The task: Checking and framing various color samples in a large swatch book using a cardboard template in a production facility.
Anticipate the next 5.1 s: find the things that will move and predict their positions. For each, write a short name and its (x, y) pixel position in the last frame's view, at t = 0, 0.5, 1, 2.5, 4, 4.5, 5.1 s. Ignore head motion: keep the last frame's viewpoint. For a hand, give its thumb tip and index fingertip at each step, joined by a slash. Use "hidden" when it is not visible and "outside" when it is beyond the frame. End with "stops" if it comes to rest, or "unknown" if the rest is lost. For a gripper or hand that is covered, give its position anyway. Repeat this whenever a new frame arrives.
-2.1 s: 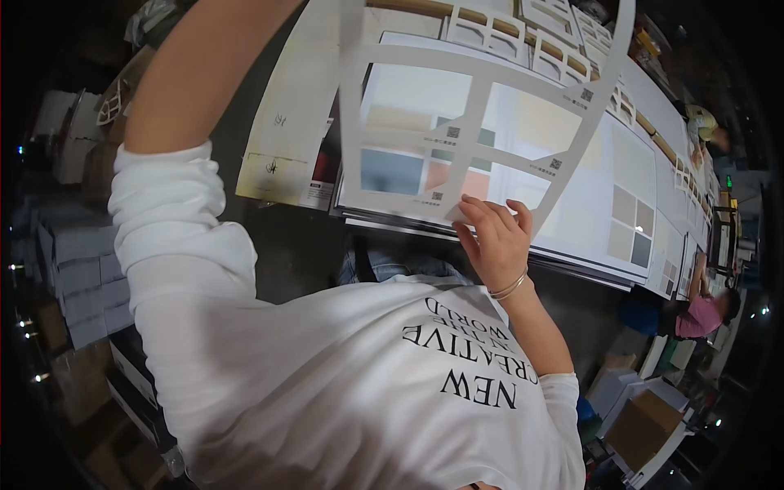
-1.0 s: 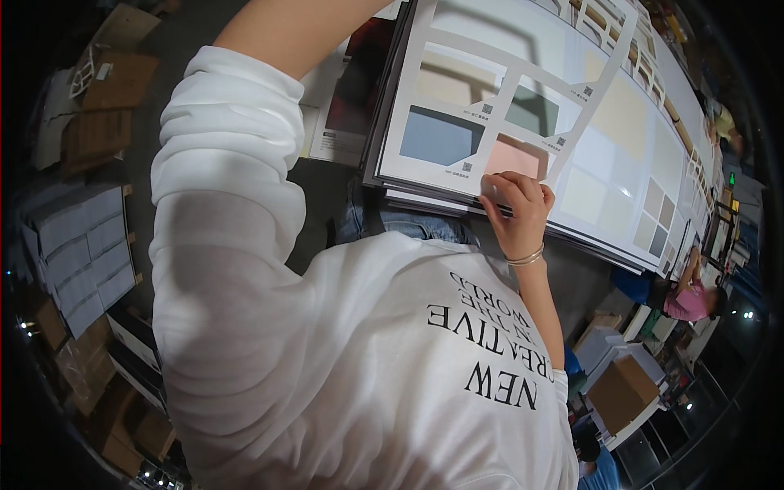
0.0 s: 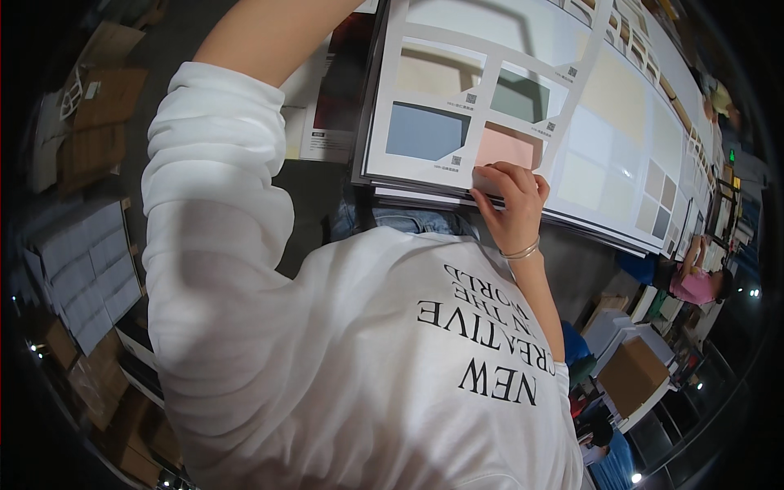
right hand: (479, 191)/(483, 172) (480, 189)/(477, 170) (479, 191)/(477, 171) (481, 191)/(478, 170) (482, 194)/(477, 174) (482, 196)/(478, 175) (489, 187)/(499, 148)

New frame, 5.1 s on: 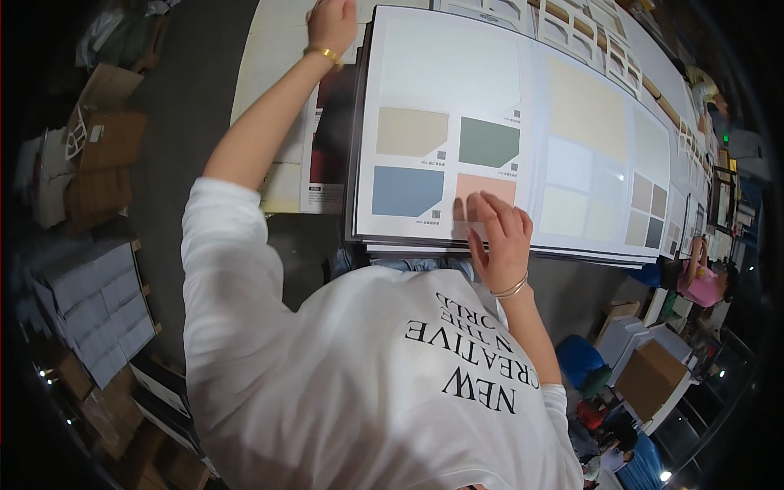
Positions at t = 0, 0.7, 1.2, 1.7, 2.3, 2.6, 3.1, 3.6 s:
left hand: outside (388, 44)/(391, 19) (385, 45)/(388, 18) (400, 41)/(391, 11) (395, 40)/(385, 13) (384, 33)/(380, 7) (381, 138)/(381, 92) (398, 216)/(398, 166)
right hand: (474, 230)/(478, 194) (385, 130)/(392, 91) (489, 54)/(508, 34) (490, 138)/(505, 99) (371, 265)/(350, 228) (391, 262)/(386, 216) (483, 243)/(508, 200) (500, 39)/(521, 21)

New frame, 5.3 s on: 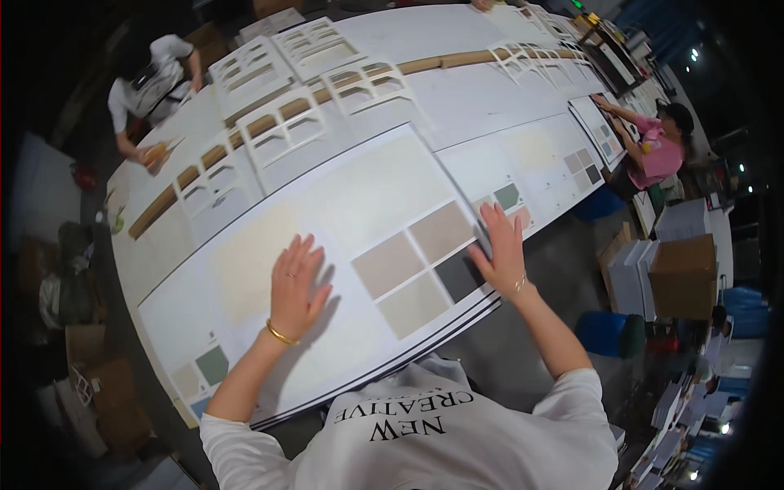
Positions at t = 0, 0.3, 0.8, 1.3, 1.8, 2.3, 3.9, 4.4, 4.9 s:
white cardboard window template: (288, 137) (288, 137) (288, 137) (297, 158) (304, 76) (294, 90) (240, 345) (223, 320) (256, 362)
left hand: (324, 288)/(316, 252) (377, 304)/(365, 260) (276, 162)/(271, 148) (285, 177)/(280, 166) (266, 68)/(257, 63) (240, 88)/(246, 102) (86, 200)/(65, 191) unknown
right hand: (469, 247)/(481, 207) (462, 159)/(468, 134) (481, 188)/(485, 154) (517, 251)/(526, 227) (519, 222)/(528, 194) (361, 102)/(349, 66) (299, 321)/(284, 322) (324, 364)/(305, 370) (314, 380)/(305, 378)

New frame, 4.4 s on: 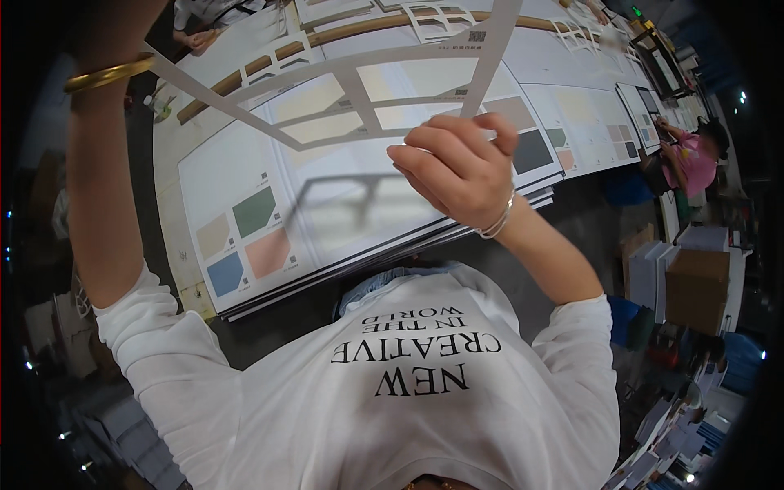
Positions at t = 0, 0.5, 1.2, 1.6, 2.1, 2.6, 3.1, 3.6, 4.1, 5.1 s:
white cardboard window template: (343, 61) (317, 172) (338, 139) (333, 142) (335, 143) (336, 143) (336, 140) (348, 136) stops
right hand: (410, 156)/(396, 144) (365, 228)/(360, 215) (395, 239)/(387, 224) (395, 240)/(386, 225) (394, 238)/(385, 226) (395, 238)/(385, 226) (392, 244)/(385, 225) (404, 238)/(393, 223) stops

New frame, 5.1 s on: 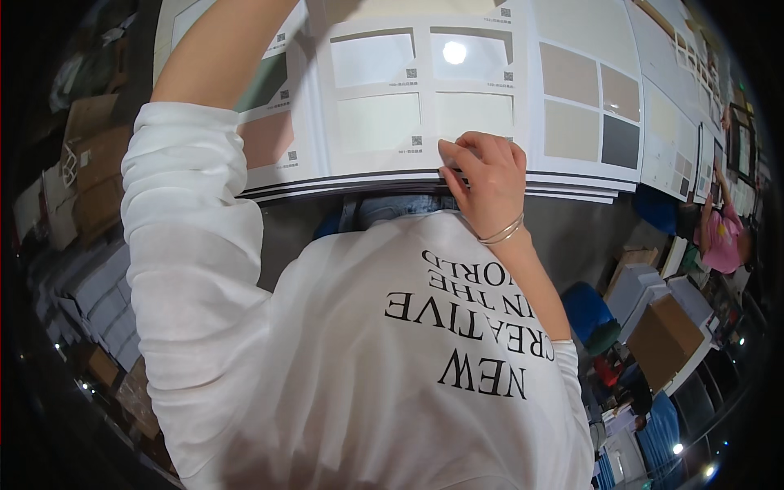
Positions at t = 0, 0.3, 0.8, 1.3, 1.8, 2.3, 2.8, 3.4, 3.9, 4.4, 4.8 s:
right hand: (451, 168)/(446, 146) (450, 171)/(449, 146) (452, 168)/(448, 147) (450, 167)/(448, 147) (451, 166)/(447, 148) (386, 161)/(382, 156) (383, 163)/(382, 154) (377, 163)/(376, 160) (370, 169)/(375, 155) (535, 156)/(541, 159) (518, 164)/(525, 166)

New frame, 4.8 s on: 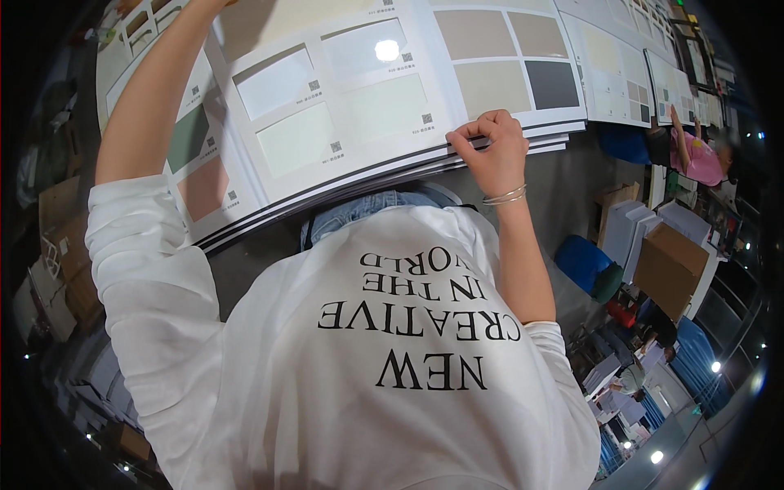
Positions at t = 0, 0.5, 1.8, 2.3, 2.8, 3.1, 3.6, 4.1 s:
left hand: outside outside (228, 41)/(229, 14) (224, 38)/(222, 13) (218, 38)/(219, 10) (219, 37)/(219, 10) (220, 39)/(219, 12) (202, 36)/(179, 5)
right hand: (451, 138)/(459, 137) (450, 139)/(459, 138) (278, 140)/(267, 89) (259, 18)/outside outside (388, 45)/(379, 3) outside (242, 9)/outside

